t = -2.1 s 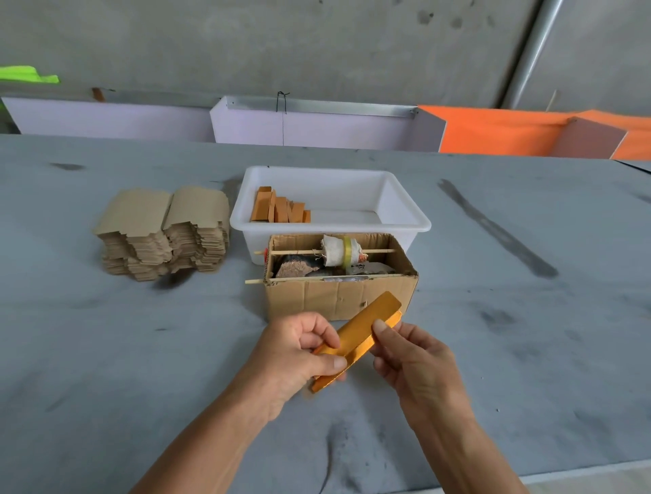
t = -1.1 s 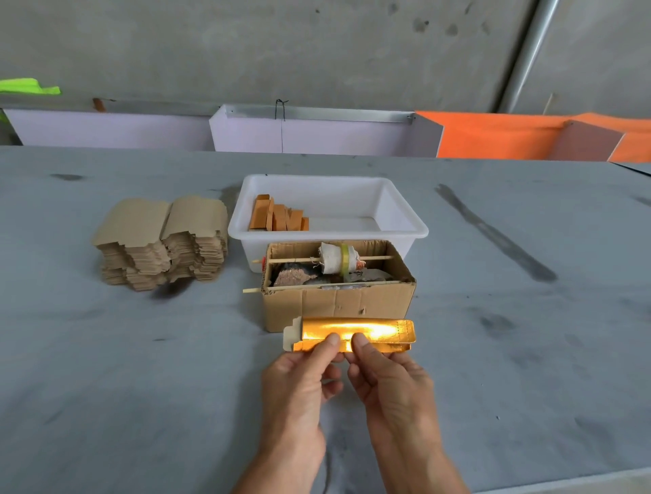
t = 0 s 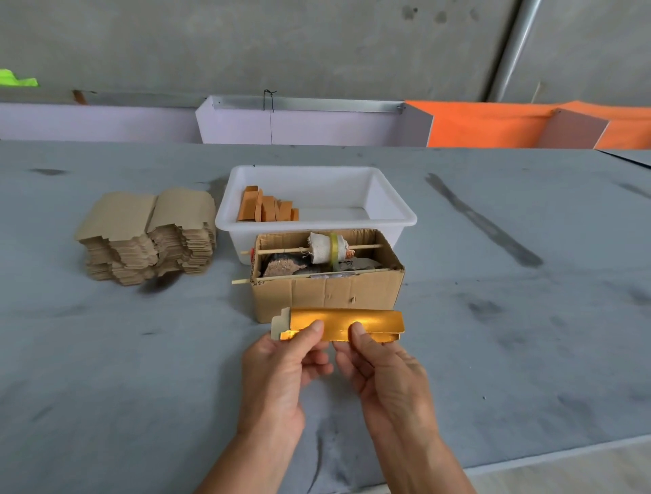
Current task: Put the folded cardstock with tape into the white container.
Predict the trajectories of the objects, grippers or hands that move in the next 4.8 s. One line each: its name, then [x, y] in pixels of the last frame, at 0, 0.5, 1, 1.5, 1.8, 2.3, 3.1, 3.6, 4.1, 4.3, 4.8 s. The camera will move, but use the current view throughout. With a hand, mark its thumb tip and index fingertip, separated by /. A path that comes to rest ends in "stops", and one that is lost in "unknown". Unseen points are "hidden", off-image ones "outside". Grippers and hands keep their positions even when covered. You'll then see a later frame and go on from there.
folded gold cardstock: [339, 324] [330, 334] [332, 329] [320, 325] [317, 320] [322, 325] [328, 327] [323, 320] [316, 320] stops
left hand: [322, 325]/[315, 331] [285, 316]/[305, 336] [329, 334]/[331, 352] [313, 329]/[317, 340] [314, 328]/[318, 333] [309, 308]/[301, 320] [287, 304]/[289, 318] [322, 333]/[319, 333] [316, 329]/[311, 330] [315, 332]/[310, 330] [311, 331]/[305, 329]
right hand: [347, 327]/[348, 333] [360, 334]/[342, 339] [361, 330]/[344, 338] [338, 328]/[339, 336] [332, 321]/[336, 326] [331, 316]/[338, 315] [332, 336]/[344, 330] [328, 333]/[339, 326] [349, 241]/[344, 245] [341, 252]/[348, 265] [333, 260]/[347, 250]

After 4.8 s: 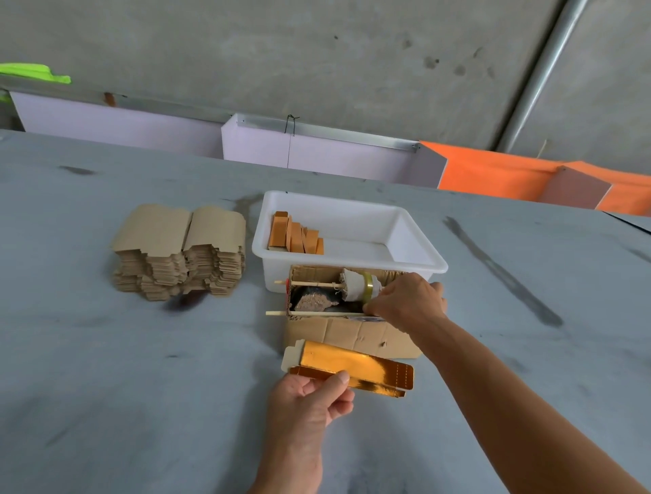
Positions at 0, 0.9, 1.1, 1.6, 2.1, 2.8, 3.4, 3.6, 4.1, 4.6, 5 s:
folded gold cardstock: [349, 368] [350, 356] [350, 355] [349, 354] [346, 354] [344, 354] [343, 354] [342, 354] [347, 349] [355, 356] [355, 360]
strip of clear tape: hidden hidden hidden [377, 305] [377, 320] [377, 322] [375, 325] [378, 336] [391, 363] [360, 369] [360, 373]
left hand: [345, 375]/[338, 372] [350, 360]/[349, 359] [347, 359]/[347, 355] [347, 359]/[345, 350] [347, 359]/[343, 352] [346, 358]/[342, 351] [347, 359]/[342, 350] [346, 360]/[342, 355] [345, 355]/[344, 348] [355, 362]/[355, 362] [353, 367]/[351, 364]
right hand: [365, 299]/[378, 290] [381, 295]/[386, 292] [381, 287]/[384, 285] [385, 309]/[387, 315] [377, 330]/[378, 348] [377, 329]/[376, 348] [376, 331]/[373, 348] [381, 334]/[375, 350] [387, 363]/[392, 381] [356, 368]/[358, 391] [357, 369]/[364, 394]

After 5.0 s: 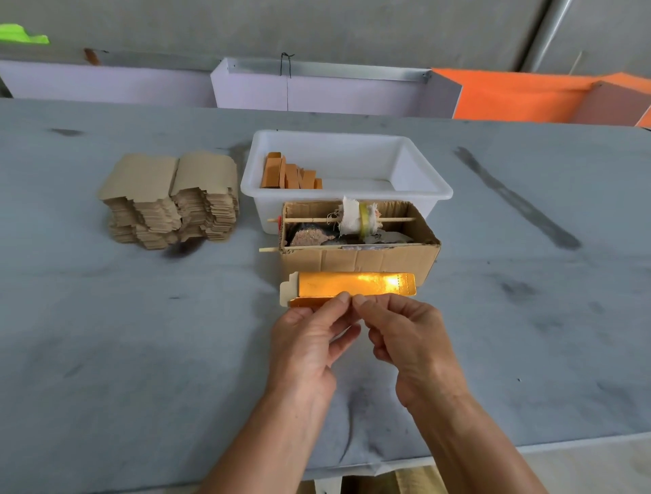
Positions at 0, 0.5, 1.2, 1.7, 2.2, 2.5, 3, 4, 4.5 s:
left hand: [348, 295]/[346, 292] [353, 297]/[351, 295] [354, 303]/[346, 291] [348, 298]/[339, 298] [336, 279]/[349, 285] [333, 282]/[346, 287] [332, 281]/[338, 275] [369, 287]/[363, 295] [351, 283]/[331, 290]
right hand: [351, 295]/[357, 316] [354, 294]/[355, 311] [350, 296]/[353, 314] [342, 308]/[350, 323] [346, 299]/[358, 314] [341, 299]/[356, 314] [345, 288]/[366, 308] [352, 293]/[370, 309] [353, 321]/[355, 315]

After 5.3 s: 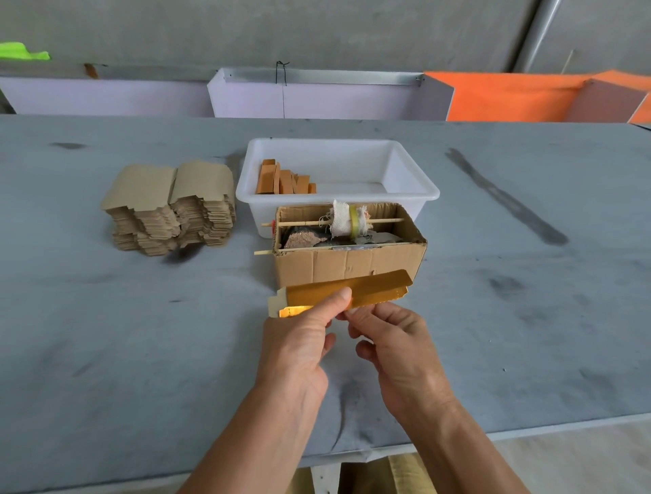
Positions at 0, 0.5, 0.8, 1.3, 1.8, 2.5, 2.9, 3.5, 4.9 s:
folded gold cardstock: [342, 291] [343, 299] [343, 295] [341, 298] [334, 290] [333, 291] [320, 284] [304, 177] [267, 163]
left hand: [350, 287]/[331, 295] [353, 297]/[348, 304] [340, 299]/[325, 298] [319, 292]/[317, 302] [291, 272]/[294, 288] [320, 284]/[298, 285] [279, 268]/[280, 271] [254, 207]/[263, 215] [268, 183]/[278, 190]
right hand: [340, 310]/[337, 316] [349, 299]/[342, 316] [346, 295]/[344, 311] [365, 294]/[370, 300] [367, 284]/[372, 289] [366, 281]/[370, 284] [354, 280]/[352, 275] [327, 202]/[328, 201] [286, 176]/[281, 172]

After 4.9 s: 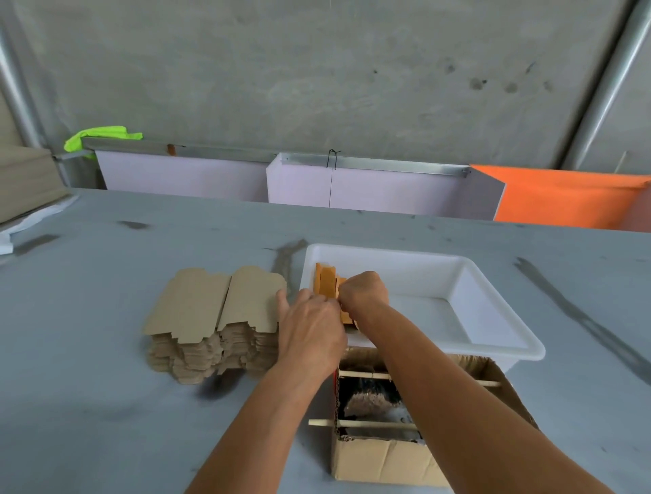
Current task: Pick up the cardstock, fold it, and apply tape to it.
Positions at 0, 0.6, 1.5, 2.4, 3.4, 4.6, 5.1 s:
gold cardstock with brown back: [252, 298] [252, 298] [252, 298] [252, 298] [248, 300] [408, 421] [447, 487]
left hand: [328, 311]/[338, 321] [343, 300]/[338, 328] [345, 304]/[341, 328] [338, 304]/[341, 304] [210, 339]/[209, 317] [340, 421]/[345, 427] [383, 485]/outside
right hand: [345, 295]/[341, 294] [356, 294]/[343, 301] [364, 304]/[359, 307] [327, 279]/[328, 291] [265, 321]/[255, 325] [497, 493]/[463, 445] outside

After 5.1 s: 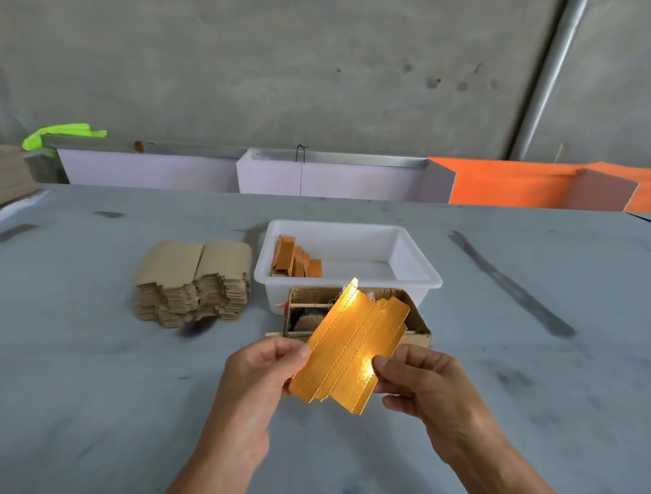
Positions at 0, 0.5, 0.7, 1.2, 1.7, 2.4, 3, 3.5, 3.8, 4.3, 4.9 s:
gold cardstock with brown back: [349, 346] [347, 412] [339, 430] [340, 430] [339, 429] [339, 430] [343, 428] [343, 425] [343, 422] [342, 425] [355, 430]
left hand: [308, 346]/[314, 352] [317, 404]/[319, 416] [309, 439]/[310, 460] [314, 458]/[309, 470] [312, 447]/[312, 457] [315, 446]/[297, 456] [324, 460]/[325, 470] [348, 488]/[342, 472] outside/[344, 477] [318, 470]/[321, 474] [333, 404]/[309, 389]
right hand: [370, 360]/[382, 375] [391, 387]/[377, 384] [369, 441]/[366, 448] [369, 455]/[373, 468] [367, 435]/[370, 443] [371, 441]/[377, 447] [379, 451]/[361, 458] [376, 464]/[367, 460] [365, 452]/[357, 453] [391, 472]/[373, 452] [415, 464]/[396, 470]

